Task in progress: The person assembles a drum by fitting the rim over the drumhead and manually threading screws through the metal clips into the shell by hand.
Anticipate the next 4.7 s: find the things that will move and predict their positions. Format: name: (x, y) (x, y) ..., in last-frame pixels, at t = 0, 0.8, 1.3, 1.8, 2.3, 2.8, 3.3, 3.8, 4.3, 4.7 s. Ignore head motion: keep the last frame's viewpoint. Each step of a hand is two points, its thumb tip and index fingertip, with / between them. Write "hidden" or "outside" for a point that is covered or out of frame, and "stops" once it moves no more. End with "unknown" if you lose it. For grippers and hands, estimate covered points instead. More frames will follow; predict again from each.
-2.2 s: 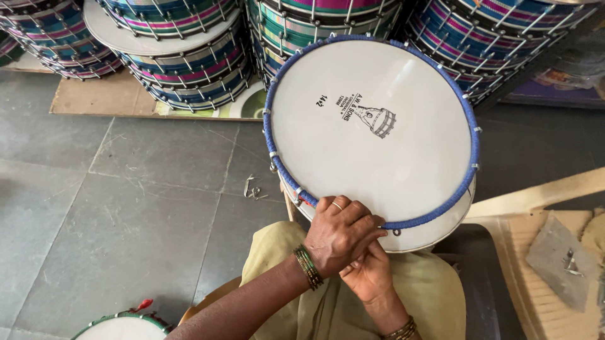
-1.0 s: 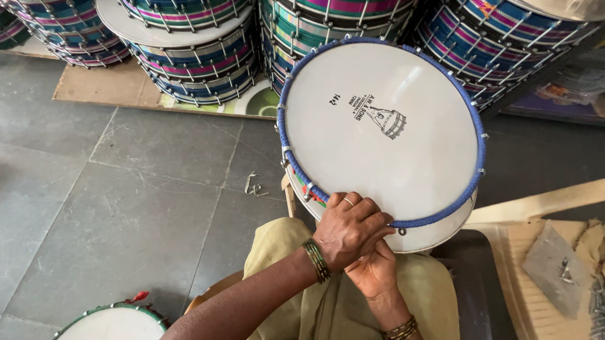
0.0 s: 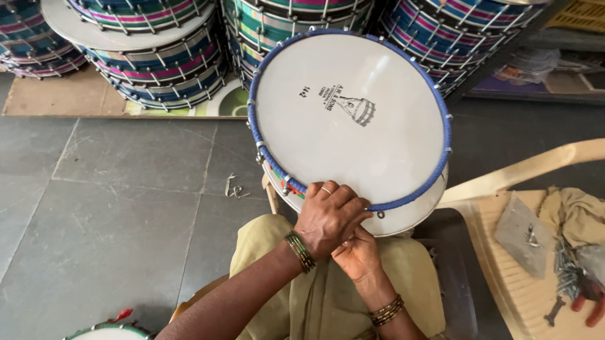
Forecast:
drum with blue rim and white head: (349, 121) (343, 122) (339, 125) (332, 128) (334, 127) (351, 127) (348, 122) stops
long silver screw: hidden hidden hidden (540, 246) (537, 245) (595, 227) (387, 153) (364, 127) (354, 126) (354, 127)
silver sleeve nut: hidden hidden hidden hidden hidden outside (397, 151) (368, 143) (367, 137) (371, 140)
left hand: (367, 217)/(366, 205) (353, 203)/(345, 204) (362, 219)/(355, 198) (374, 216)/(378, 197) (375, 212)/(378, 195) (391, 216)/(399, 194) (379, 160)/(379, 145) (367, 128)/(372, 124) (367, 132)/(364, 120) (369, 126)/(360, 131)
right hand: (353, 216)/(351, 218) (404, 243)/(399, 247) (519, 275)/(516, 280) (553, 255)/(551, 251) (545, 253)/(543, 251) (600, 228)/(604, 228) (388, 156)/(383, 145) (374, 141)/(364, 137) (371, 142)/(366, 141) (369, 146)/(371, 144)

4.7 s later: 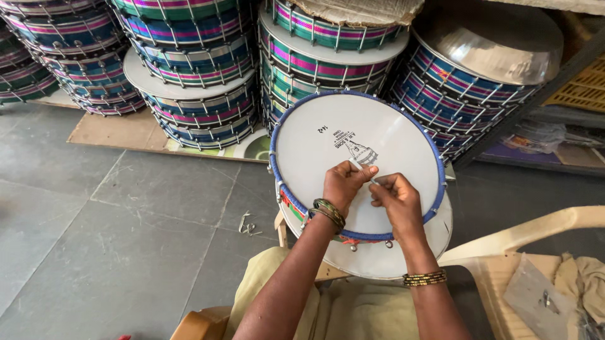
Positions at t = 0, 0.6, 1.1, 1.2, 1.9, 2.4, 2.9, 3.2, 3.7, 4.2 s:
long silver screw: (361, 170) (360, 169) (364, 171) (364, 171) (368, 174) (370, 177) (373, 178) (370, 174) stops
right hand: (372, 187)/(375, 186) (391, 189)/(384, 185) (383, 186)/(382, 181) (381, 187)/(381, 183) (376, 190)/(379, 180) (371, 192)/(382, 186) (374, 192)/(382, 186) (376, 187)/(379, 186) (378, 189)/(380, 187) (397, 193)/(391, 180)

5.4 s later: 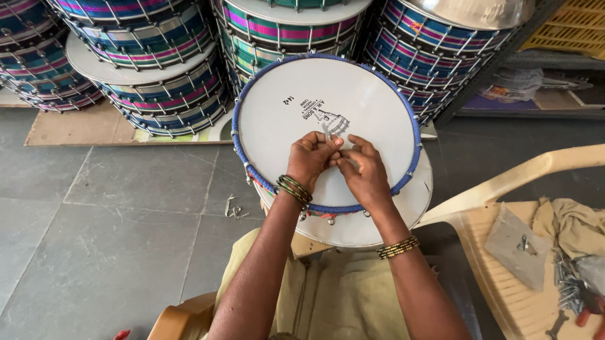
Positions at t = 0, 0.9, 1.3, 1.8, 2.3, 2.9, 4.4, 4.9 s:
drum with blue rim and white head: (326, 134) (326, 134) (326, 134) (326, 134) (326, 134) (312, 127) (313, 126) (317, 124)
long silver screw: (330, 139) (332, 140) (328, 141) (331, 139) (352, 182) (323, 212) hidden hidden
silver sleeve nut: (338, 155) (341, 158) (344, 158) (365, 143) (357, 173) (347, 210) (354, 234) (329, 241)
left hand: (339, 140)/(334, 142) (339, 140)/(331, 145) (337, 145)/(339, 141) (338, 136)/(341, 135) (353, 193)/(347, 190) (317, 203)/(328, 191) (329, 214)/(328, 202) (331, 209)/(330, 198)
right hand: (338, 161)/(342, 151) (340, 164)/(349, 160) (342, 161)/(349, 159) (357, 145)/(356, 143) (367, 175)/(362, 174) (352, 214)/(353, 206) (337, 220)/(349, 224) (334, 242)/(329, 238)

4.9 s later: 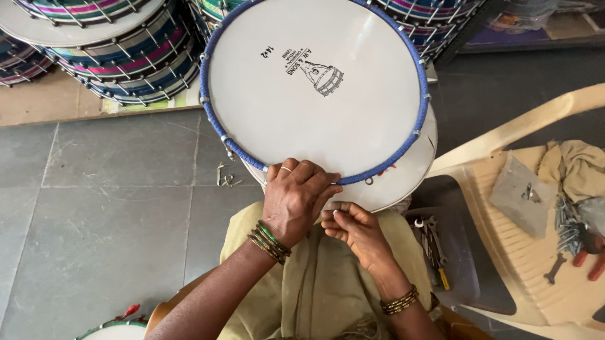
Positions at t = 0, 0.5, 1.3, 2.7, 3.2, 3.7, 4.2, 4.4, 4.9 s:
right hand: (340, 215)/(334, 211) (338, 208)/(334, 203) (338, 195)/(325, 193) (338, 188)/(327, 197) (340, 194)/(332, 192) (338, 189)/(327, 199) (331, 202)/(327, 198) (327, 203)/(342, 203) (340, 195)/(351, 206)

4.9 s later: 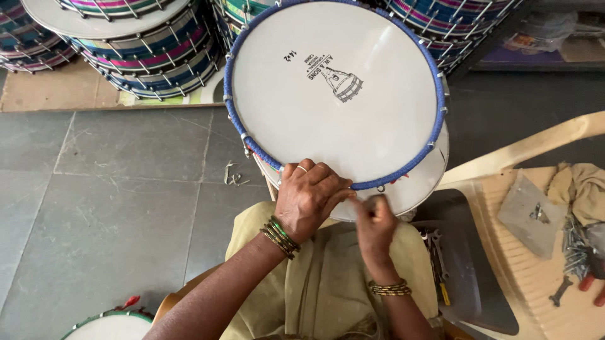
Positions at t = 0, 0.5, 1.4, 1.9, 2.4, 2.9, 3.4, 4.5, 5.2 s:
right hand: (352, 198)/(363, 210) (349, 199)/(342, 207) (346, 197)/(338, 197) (347, 194)/(341, 203) (346, 197)/(340, 205) (346, 195)/(340, 202) (349, 200)/(343, 203) stops

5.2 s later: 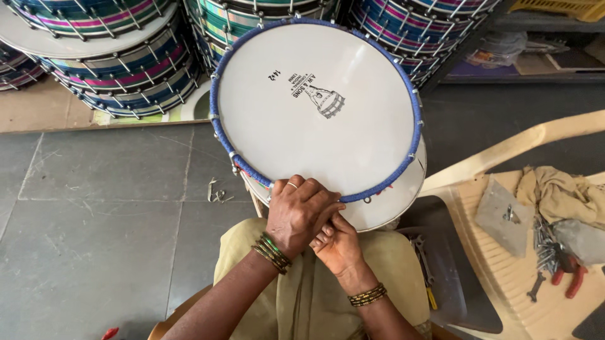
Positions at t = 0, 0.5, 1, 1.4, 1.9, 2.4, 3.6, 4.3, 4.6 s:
drum with blue rim and white head: (315, 112) (311, 109) (327, 115) (327, 116) (337, 120) (332, 116) (334, 118) (335, 115) (342, 116)
long silver screw with sleeve nut: (510, 213) (510, 213) (510, 213) (510, 213) (510, 213) (511, 210) (517, 233) (532, 220) (519, 194)
left hand: (340, 207)/(337, 196) (339, 204)/(335, 194) (327, 197)/(319, 196) (320, 198)/(312, 196) (365, 210)/(365, 181) (353, 212)/(348, 180) (362, 212)/(356, 177) (360, 210)/(353, 176) (369, 211)/(362, 178)
right hand: (336, 207)/(332, 217) (335, 205)/(333, 215) (318, 208)/(310, 217) (399, 233)/(399, 238) (495, 221)/(496, 214) (513, 218)/(509, 214) (523, 235)/(525, 235) (518, 223)/(524, 227) (514, 199)/(511, 195)

